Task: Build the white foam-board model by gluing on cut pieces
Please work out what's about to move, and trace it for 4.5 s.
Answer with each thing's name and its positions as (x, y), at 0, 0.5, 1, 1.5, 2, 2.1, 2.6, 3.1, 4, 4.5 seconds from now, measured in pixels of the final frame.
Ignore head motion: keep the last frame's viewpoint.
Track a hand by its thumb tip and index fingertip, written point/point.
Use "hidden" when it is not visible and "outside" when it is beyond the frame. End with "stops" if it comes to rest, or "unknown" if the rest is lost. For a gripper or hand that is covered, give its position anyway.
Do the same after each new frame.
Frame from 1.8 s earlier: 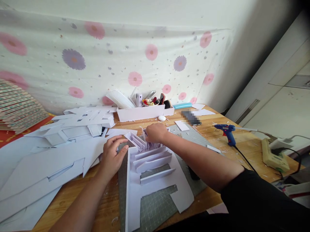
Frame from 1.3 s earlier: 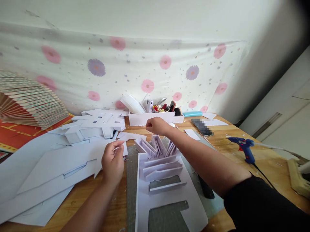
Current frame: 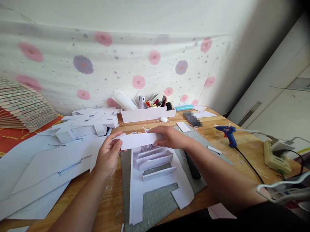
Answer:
white foam-board strip: (139, 140) (153, 143) (153, 145) (153, 147) (153, 146) (152, 145) (156, 153) (155, 155) (156, 155) (166, 167)
left hand: (122, 140)/(121, 135) (135, 148)/(135, 149) (135, 148)/(135, 150) (135, 150)/(135, 153) (135, 149)/(136, 150) (133, 148)/(135, 148) (136, 155)/(137, 160) (136, 158)/(135, 164) (136, 158)/(135, 163) (141, 171)/(139, 174)
right hand: (155, 145)/(147, 133) (171, 137)/(168, 138) (170, 139)/(168, 141) (170, 140)/(170, 144) (170, 140)/(170, 143) (170, 139)/(169, 142) (174, 147)/(175, 149) (178, 150)/(177, 154) (178, 151)/(179, 153) (189, 161)/(191, 160)

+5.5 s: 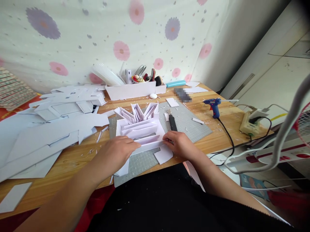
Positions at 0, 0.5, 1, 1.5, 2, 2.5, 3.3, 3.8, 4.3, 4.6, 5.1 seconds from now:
white foam-board strip: (147, 147) (147, 147) (146, 147) (148, 144) (120, 108) (121, 113) (121, 116) (120, 116) (117, 114) (116, 111) (108, 108)
blue hot glue gun: (214, 104) (214, 104) (211, 102) (212, 101) (166, 95) (156, 98) (156, 99) (154, 103) (151, 108) (148, 112) (144, 119)
left hand: (134, 147)/(141, 150) (136, 146)/(140, 150) (133, 147)/(137, 150) (130, 146)/(134, 142) (118, 116)/(118, 114) (117, 120)/(120, 118) (117, 122)/(119, 119) (115, 121)/(119, 118) (113, 120)/(117, 117) (111, 119)/(114, 116) (105, 118)/(106, 114)
right hand: (166, 141)/(164, 143) (166, 142)/(163, 143) (209, 107)/(208, 104) (210, 105)/(212, 105) (158, 101)/(159, 100) (144, 102)/(149, 104) (145, 104)/(153, 107) (144, 106)/(153, 111) (143, 111)/(150, 115) (141, 114)/(149, 118) (141, 122)/(145, 125)

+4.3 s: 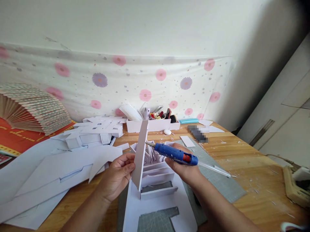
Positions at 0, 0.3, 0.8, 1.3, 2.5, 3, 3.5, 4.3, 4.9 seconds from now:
white foam-board strip: (140, 155) (138, 152) (132, 148) (132, 148) (123, 142) (131, 143) (150, 165) (168, 205) (166, 204)
blue hot glue gun: (175, 155) (172, 159) (167, 168) (167, 167) (164, 176) (232, 145) (235, 148) (240, 153) (240, 153)
left hand: (136, 163)/(138, 158) (134, 162)/(135, 156) (130, 160)/(129, 153) (130, 159)/(130, 153) (124, 154)/(123, 149) (130, 156)/(127, 149) (142, 169)/(139, 163) (150, 197)/(150, 199) (149, 200)/(146, 205)
right hand: (166, 156)/(173, 161) (163, 159)/(171, 165) (161, 168)/(167, 173) (161, 167)/(166, 173) (166, 178)/(167, 178) (223, 149)/(227, 150) unknown

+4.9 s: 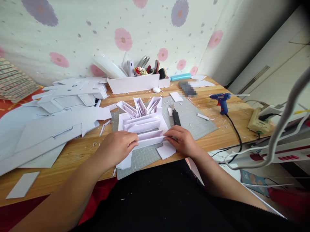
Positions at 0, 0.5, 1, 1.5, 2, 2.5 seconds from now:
white foam-board strip: (150, 141) (148, 142) (148, 142) (147, 143) (144, 137) (144, 137)
left hand: (137, 141)/(135, 145) (134, 142)/(132, 146) (134, 143)/(131, 148) (133, 143)/(129, 149) (117, 110)/(119, 117) (117, 112)/(120, 113)
right hand: (166, 137)/(164, 137) (167, 137)/(164, 137) (166, 137)/(164, 139) (168, 137)/(165, 136) (154, 92)/(153, 89) (151, 89)/(152, 85)

